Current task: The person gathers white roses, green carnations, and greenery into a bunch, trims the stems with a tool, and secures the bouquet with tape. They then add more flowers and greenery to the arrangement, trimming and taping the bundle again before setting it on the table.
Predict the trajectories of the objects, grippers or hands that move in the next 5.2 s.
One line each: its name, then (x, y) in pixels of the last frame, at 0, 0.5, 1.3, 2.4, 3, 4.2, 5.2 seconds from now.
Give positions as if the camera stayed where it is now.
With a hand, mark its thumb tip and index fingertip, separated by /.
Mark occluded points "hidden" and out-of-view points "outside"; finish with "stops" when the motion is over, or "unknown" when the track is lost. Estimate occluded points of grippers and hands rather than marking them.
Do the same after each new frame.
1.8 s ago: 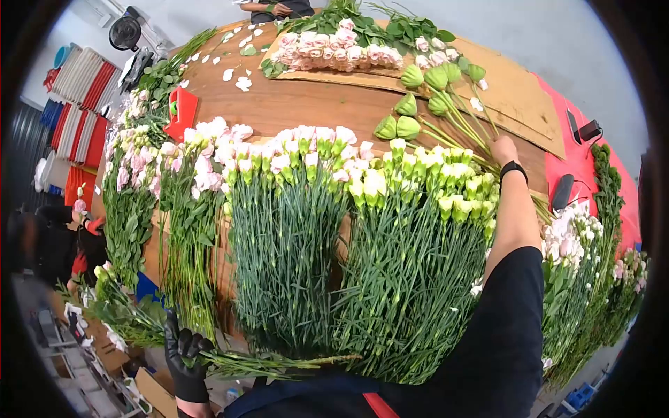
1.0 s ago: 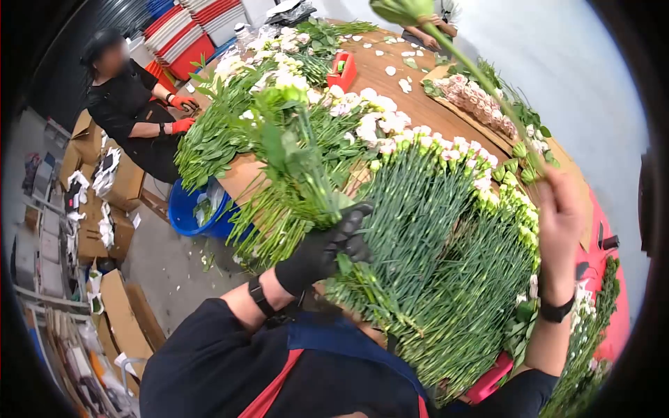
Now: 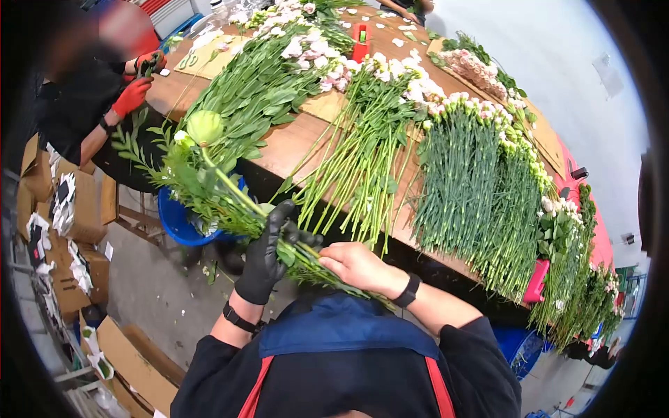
mixed bouquet with pink flowers: (235, 209) (189, 254) (252, 189) (528, 310) (515, 328) (536, 322) (537, 322)
green lotus bud stem: (240, 193) (175, 239) hidden hidden hidden hidden hidden
pink lisianthus stem: hidden (368, 122) (417, 121) (536, 305) hidden hidden hidden
left hand: (271, 216)/(290, 205) (207, 244)/(220, 235) (286, 198)/(307, 201) (523, 359)/(524, 349) (514, 351)/(517, 342) (538, 327)/(533, 322) (536, 327)/(530, 324)
right hand: (321, 262)/(322, 257) (348, 135)/(355, 139) (424, 210)/(430, 206) (499, 356)/(508, 349) (516, 359)/(526, 353) (550, 323)/(551, 320) (553, 324)/(555, 320)

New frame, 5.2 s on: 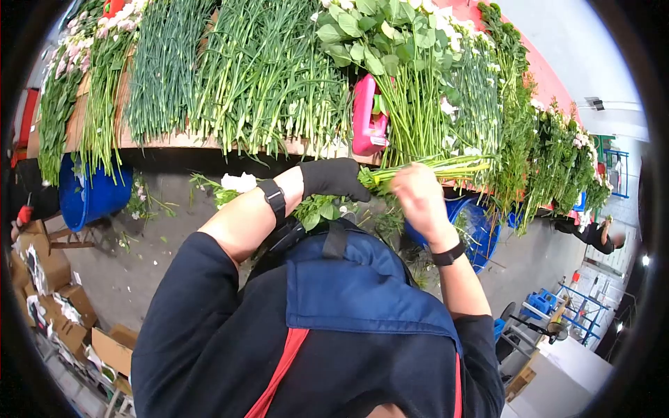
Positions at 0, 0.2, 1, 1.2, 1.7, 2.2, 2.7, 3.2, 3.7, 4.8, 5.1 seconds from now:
mixed bouquet with pink flowers: (350, 188) (349, 187) (329, 187) (329, 189) (377, 194) (372, 197) (340, 167) (337, 186) (338, 192) (494, 115) (566, 156)
strip of clear tape: hidden hidden (377, 131) (373, 141) (384, 170) (383, 152) (361, 182) hidden hidden hidden hidden
left hand: (363, 199)/(358, 193) (358, 199)/(348, 190) (359, 193)/(353, 179) (363, 192)/(357, 177) (392, 205)/(381, 208) (385, 215)/(376, 201) (356, 181)/(342, 168) (356, 197)/(337, 194) (355, 222)/(347, 209) (532, 192)/(552, 173) (522, 188)/(541, 170)
right hand: (394, 190)/(395, 180) (489, 169)/(491, 162) (374, 131)/(381, 137) (372, 150)/(376, 152) (389, 200)/(386, 195) (380, 166)/(382, 153) (363, 192)/(358, 197) (375, 225)/(363, 204) (376, 200)/(374, 192) (519, 214)/(523, 210) (555, 202)/(555, 201)

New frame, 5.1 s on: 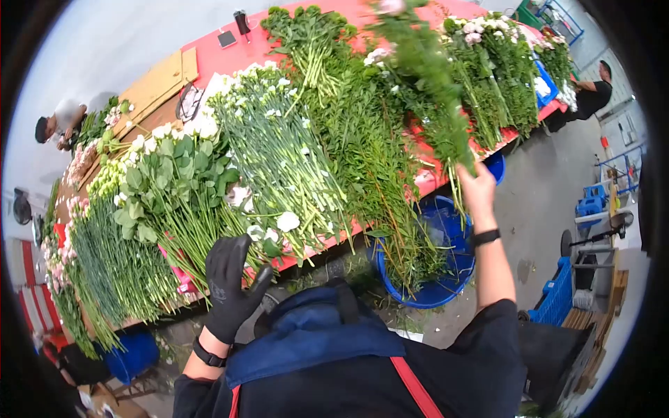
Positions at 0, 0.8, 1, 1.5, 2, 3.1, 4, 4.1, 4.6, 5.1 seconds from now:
mixed bouquet with pink flowers: (429, 84) (441, 113) stops
bunch of greenery and white flowers: hidden hidden hidden (353, 132) (327, 175) (172, 283) (191, 276) stops
left hand: (265, 271)/(247, 241) (277, 266)/(260, 231) (263, 279)/(244, 248) (235, 306)/(213, 281) (250, 301)/(245, 268) (171, 276)/(188, 265) (201, 270)/(213, 257) (203, 269)/(214, 257) (204, 270)/(215, 259) (201, 276)/(212, 262)
right hand: (458, 166)/(464, 162) (343, 166)/(344, 169) (338, 164)/(341, 162) (333, 156)/(335, 156) (319, 254)/(324, 251) (290, 187)/(295, 184) (342, 215)/(352, 210) (342, 209)/(350, 199) (322, 204)/(325, 203) (356, 214)/(361, 214)

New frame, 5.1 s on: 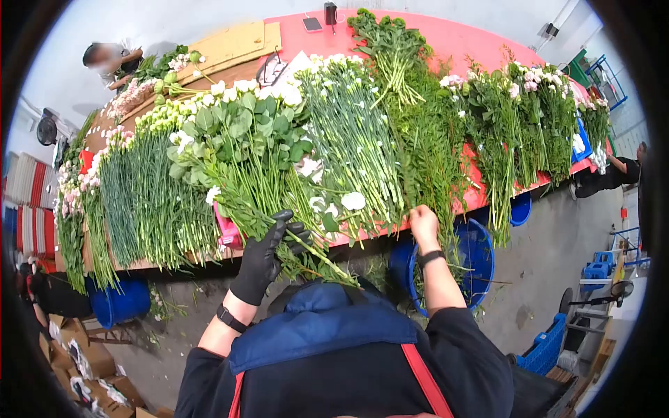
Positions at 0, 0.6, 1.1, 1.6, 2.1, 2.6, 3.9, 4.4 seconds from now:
bunch of greenery and white flowers: (267, 222) (259, 223) (271, 212) (251, 218) (252, 224) (228, 238) (185, 244) (215, 209)
white spray carnation stem: (402, 172) (406, 195) (299, 172) hidden hidden hidden hidden hidden
white spray carnation stem: hidden hidden hidden (366, 106) (320, 152) (217, 228) hidden hidden
white rose stem: hidden hidden hidden hidden hidden hidden (250, 117) (217, 173)
left hand: (276, 224)/(288, 215) (278, 226)/(292, 216) (289, 222)/(303, 214) (268, 216)/(284, 208) (261, 224)/(280, 214) (225, 240)/(244, 225) (193, 250)/(216, 236) (236, 236)/(247, 234)
right hand: (414, 210)/(418, 211) (433, 266)/(428, 268) (345, 275)/(350, 269) (395, 192)/(398, 188) (368, 223)/(366, 225) (301, 291)/(302, 285) (258, 229)/(250, 217) (270, 256)/(264, 248)

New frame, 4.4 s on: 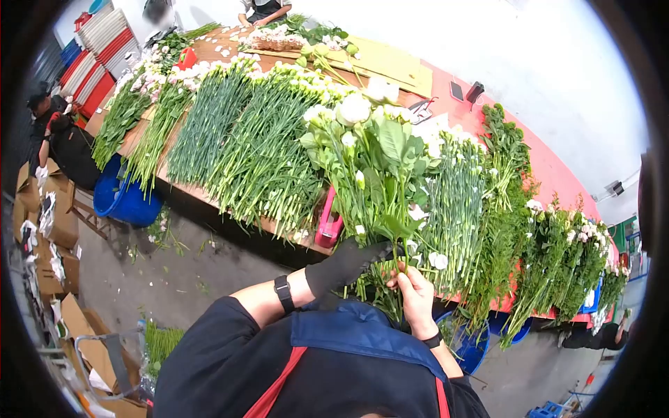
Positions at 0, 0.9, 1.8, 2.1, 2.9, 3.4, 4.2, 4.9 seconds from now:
bunch of greenery and white flowers: (371, 209) (374, 217) (354, 223) (342, 228) (332, 231) (348, 214) (376, 201) (356, 213)
white rose stem: (393, 183) (381, 211) (354, 212) (342, 217) hidden hidden hidden hidden
green ball dianthus stem: hidden hidden hidden hidden hidden (517, 161) (539, 169) (472, 219)
left hand: (384, 245)/(386, 247) (390, 237)/(403, 250) (374, 226)/(377, 219) (363, 231)/(364, 222) (359, 242)/(350, 216) (367, 230)/(361, 225) (388, 203)/(393, 207) (370, 219)/(379, 215)
right hand: (400, 276)/(395, 266) (400, 284)/(400, 272) (425, 240)/(423, 239) (421, 239)/(420, 239) (503, 228)/(500, 228) (505, 176)/(506, 178) (532, 191)/(534, 188) (460, 264)/(452, 274)

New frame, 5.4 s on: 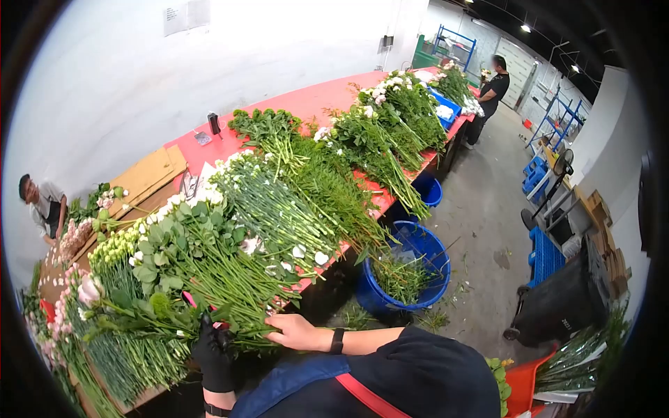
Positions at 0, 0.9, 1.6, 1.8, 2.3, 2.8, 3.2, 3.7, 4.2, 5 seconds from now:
bunch of greenery and white flowers: (178, 324) (190, 339) (215, 335) (214, 343) (219, 350) (235, 368) outside outside hidden hidden
green ball dianthus stem: (204, 319) (221, 329) (245, 325) (244, 332) (246, 341) (278, 351) (253, 399) outside hidden hidden
left hand: (210, 322)/(215, 319) (229, 339)/(222, 327) (276, 343)/(268, 327) (263, 339)/(266, 334) (255, 350)/(252, 339) (300, 359)/(289, 345) (268, 410)/(255, 401) outside unknown
right hand: (265, 336)/(267, 325) (324, 299)/(324, 297) (293, 328)/(275, 320) (305, 337)/(295, 336) (388, 313)/(376, 299) (322, 354)/(318, 351) (332, 369)/(330, 364) outside outside (125, 329)/(131, 329)

